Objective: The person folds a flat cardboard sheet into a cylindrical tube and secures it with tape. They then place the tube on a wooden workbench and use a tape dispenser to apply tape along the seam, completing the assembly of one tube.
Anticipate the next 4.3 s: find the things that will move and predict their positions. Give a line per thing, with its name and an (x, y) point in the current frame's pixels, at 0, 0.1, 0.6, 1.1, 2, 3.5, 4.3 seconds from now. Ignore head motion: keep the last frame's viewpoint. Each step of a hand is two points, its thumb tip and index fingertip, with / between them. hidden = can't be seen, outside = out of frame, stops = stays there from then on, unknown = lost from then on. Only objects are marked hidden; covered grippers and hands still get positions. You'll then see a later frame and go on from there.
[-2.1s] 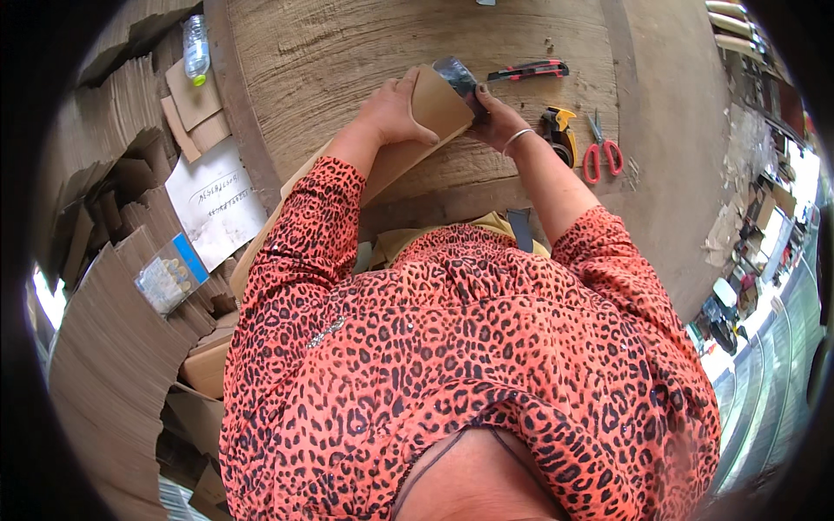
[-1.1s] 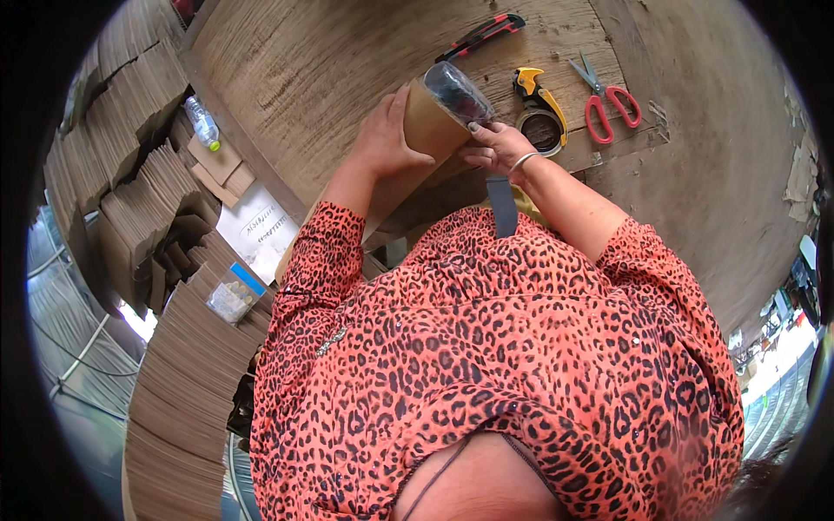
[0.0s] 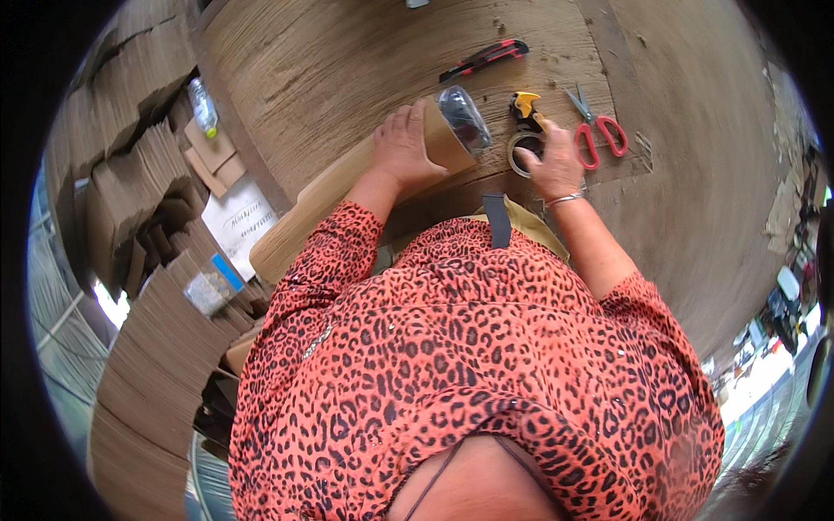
rolled cardboard tube with plastic-wrapped end: (354, 177) (349, 189) (336, 202) (354, 195) (362, 201) (408, 184) (325, 150)
yellow and black tape dispenser: (526, 133) (521, 135) (491, 134) (438, 124) (439, 115) (456, 182) (435, 142)
left hand: (443, 169)/(418, 99) (441, 174)/(413, 108) (434, 165)/(416, 118) (448, 149)/(435, 115) (466, 154)/(452, 126) (455, 154)/(444, 99) (411, 133)/(391, 77)
right hand: (517, 151)/(544, 121) (530, 152)/(556, 127) (515, 151)/(512, 113) (459, 132)/(474, 89) (450, 116)/(464, 82) (481, 197)/(487, 155) (439, 161)/(440, 124)

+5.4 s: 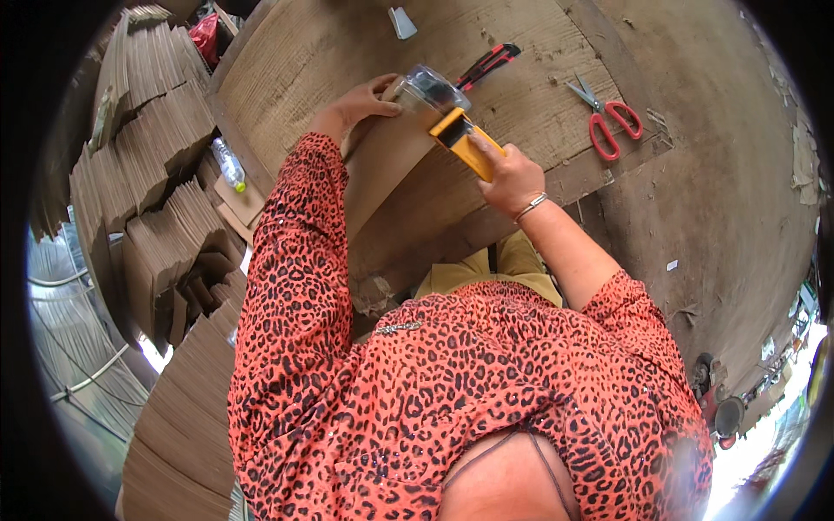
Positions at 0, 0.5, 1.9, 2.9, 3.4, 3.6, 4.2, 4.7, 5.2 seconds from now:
rolled cardboard tube with plastic-wrapped end: (367, 169) (371, 152) (346, 177) (374, 191) (346, 177) stops
yellow and black tape dispenser: (467, 146) (456, 143) (451, 164) (526, 174) (518, 155) (506, 160) stops
scrap of clear tape: hidden hidden hidden hidden hidden hidden (432, 122) (429, 147) (448, 143)
left hand: (403, 113)/(397, 75) (411, 118)/(377, 61) (425, 153)/(408, 102) (419, 137)/(397, 91) (420, 136)/(398, 93) (426, 134)/(407, 89) (429, 138)/(407, 93) (421, 135)/(403, 92) (425, 139)/(412, 97)
right hand: (481, 177)/(470, 137) (475, 183)/(464, 134) (462, 193)/(457, 152) (533, 198)/(552, 154) (530, 160)/(539, 135) (465, 110)/(439, 87) (456, 105)/(467, 105) (452, 143)/(450, 138) (467, 148)/(470, 150)

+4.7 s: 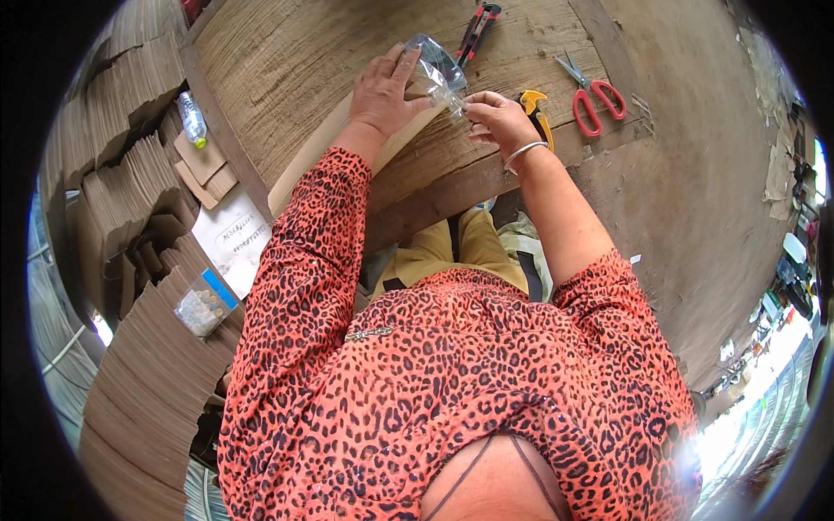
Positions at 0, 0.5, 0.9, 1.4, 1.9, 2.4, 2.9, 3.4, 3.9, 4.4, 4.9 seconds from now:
red and black utility knife: (476, 34) (476, 34) (476, 34) (476, 34) (474, 36) (517, 47) (511, 54) (469, 103) (562, 45) (563, 59) (563, 59)
scrap of clear tape: (451, 103) (466, 105) (468, 115) (454, 101) (454, 101) (454, 101) (454, 101) (454, 94) (582, 39) (572, 183) (567, 195)
left hand: (426, 99)/(415, 49) (430, 103)/(425, 55) (430, 104)/(431, 61) (427, 101)/(432, 58) (428, 105)/(432, 60) (434, 105)/(431, 58) (433, 102)/(432, 53) (436, 104)/(434, 52) (435, 94)/(435, 51) (427, 96)/(426, 51) (425, 106)/(424, 73)
right hand: (465, 108)/(461, 103) (475, 118)/(476, 121) (496, 116)/(492, 121) (589, 120)/(601, 93) (478, 36)/(460, 22) (517, 50)/(514, 40) (502, 56)/(493, 53) (452, 96)/(461, 93) (564, 45)/(586, 29) (573, 169)/(569, 161) (565, 204)/(567, 187)

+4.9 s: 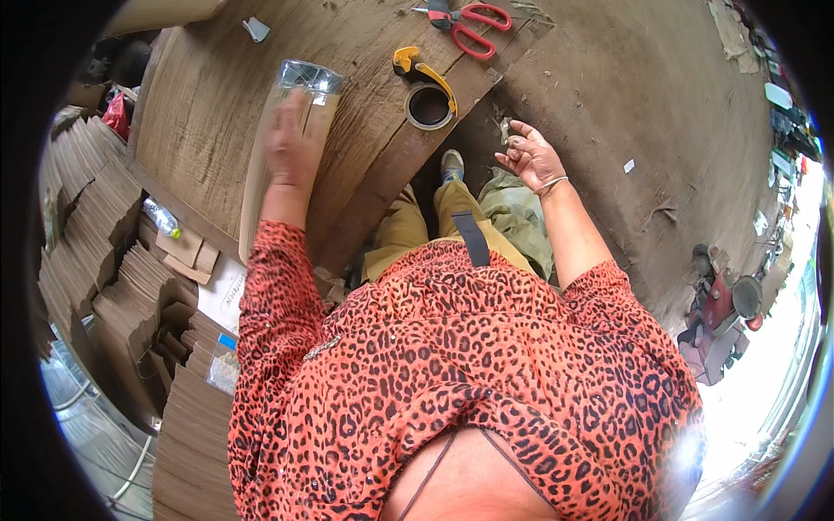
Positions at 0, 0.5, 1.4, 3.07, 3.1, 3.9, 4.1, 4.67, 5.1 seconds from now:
yellow and black tape dispenser: (425, 89) (425, 89) (425, 89) (415, 89) (412, 89) (409, 138) (407, 136) (414, 129) (409, 143)
scrap of clear tape: (506, 132) (452, 161) (490, 46) hidden hidden hidden hidden hidden hidden
left hand: (326, 117)/(307, 90) (439, 168)/(436, 163) (413, 186)/(410, 177) (404, 157)/(370, 122) (403, 157)/(371, 123) (353, 186)/(340, 143) (345, 184)/(338, 142) (353, 170)/(335, 140) (352, 180)/(348, 161)
right hand: (514, 141)/(511, 123) (472, 164)/(474, 147) (495, 49)/(500, 55) (427, 119)/(440, 96) (426, 120)/(441, 96) (427, 176)/(418, 134) (419, 173)/(412, 146) (412, 174)/(413, 140) (403, 184)/(398, 155)

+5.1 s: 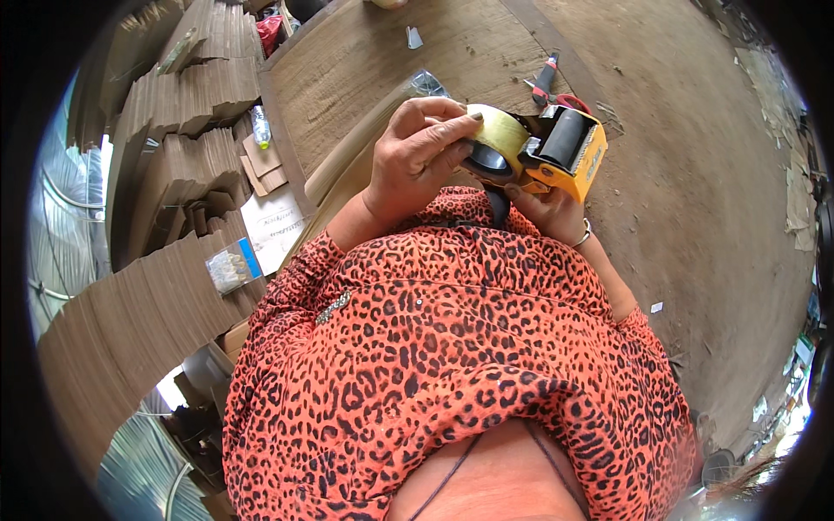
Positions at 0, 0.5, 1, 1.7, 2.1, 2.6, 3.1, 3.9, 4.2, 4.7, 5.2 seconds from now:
yellow and black tape dispenser: (532, 147) (532, 150) (533, 165) (534, 167) (520, 174) (518, 173) (498, 171) (503, 161) (498, 163) stops
left hand: (468, 149)/(478, 123) (474, 151)/(492, 128) (479, 155)/(494, 132) (464, 154)/(466, 144) (460, 149)/(460, 141) (429, 117)/(438, 107) (461, 149)/(458, 150) (463, 139)/(470, 137) (461, 139)/(460, 143) (439, 119)/(444, 129) (453, 142)/(463, 143)
right hand: (504, 192)/(512, 164) (504, 192)/(516, 161) (505, 205)/(518, 175) (509, 208)/(524, 173) (499, 199)/(539, 152) (509, 187)/(550, 158) (507, 180)/(537, 156) (518, 165)/(541, 155) (516, 164)/(531, 157) (516, 172)/(532, 169) (516, 171)/(531, 166)

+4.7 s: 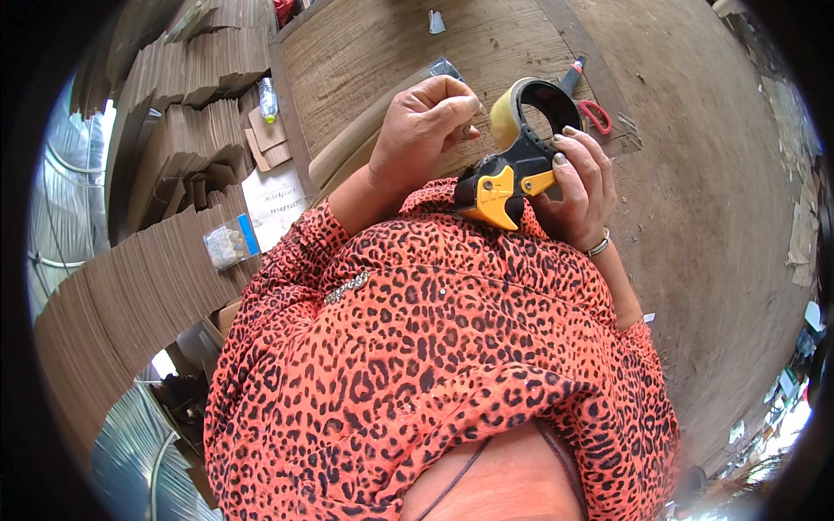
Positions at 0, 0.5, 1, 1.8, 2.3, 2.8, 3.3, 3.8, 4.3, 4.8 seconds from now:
yellow and black tape dispenser: (519, 156) (520, 156) (512, 156) (575, 138) (577, 156) (552, 174) (552, 169) (558, 163) (542, 155) (539, 156)
left hand: (470, 102)/(474, 112) (478, 127)/(488, 129) (481, 125)/(476, 134) (496, 129)/(497, 77) (480, 124)/(499, 85) (503, 144)/(494, 83) (509, 148)/(509, 87) (511, 144)/(530, 103) (528, 153)/(520, 134) (522, 157)/(511, 149)
right hand: (541, 164)/(561, 162) (542, 163)/(561, 159) (536, 162)/(544, 159) (544, 184)/(557, 156) (531, 204)/(531, 173) (528, 171)/(568, 137) (553, 161)/(581, 141) (553, 154)/(587, 134) (550, 147)/(574, 134) unknown

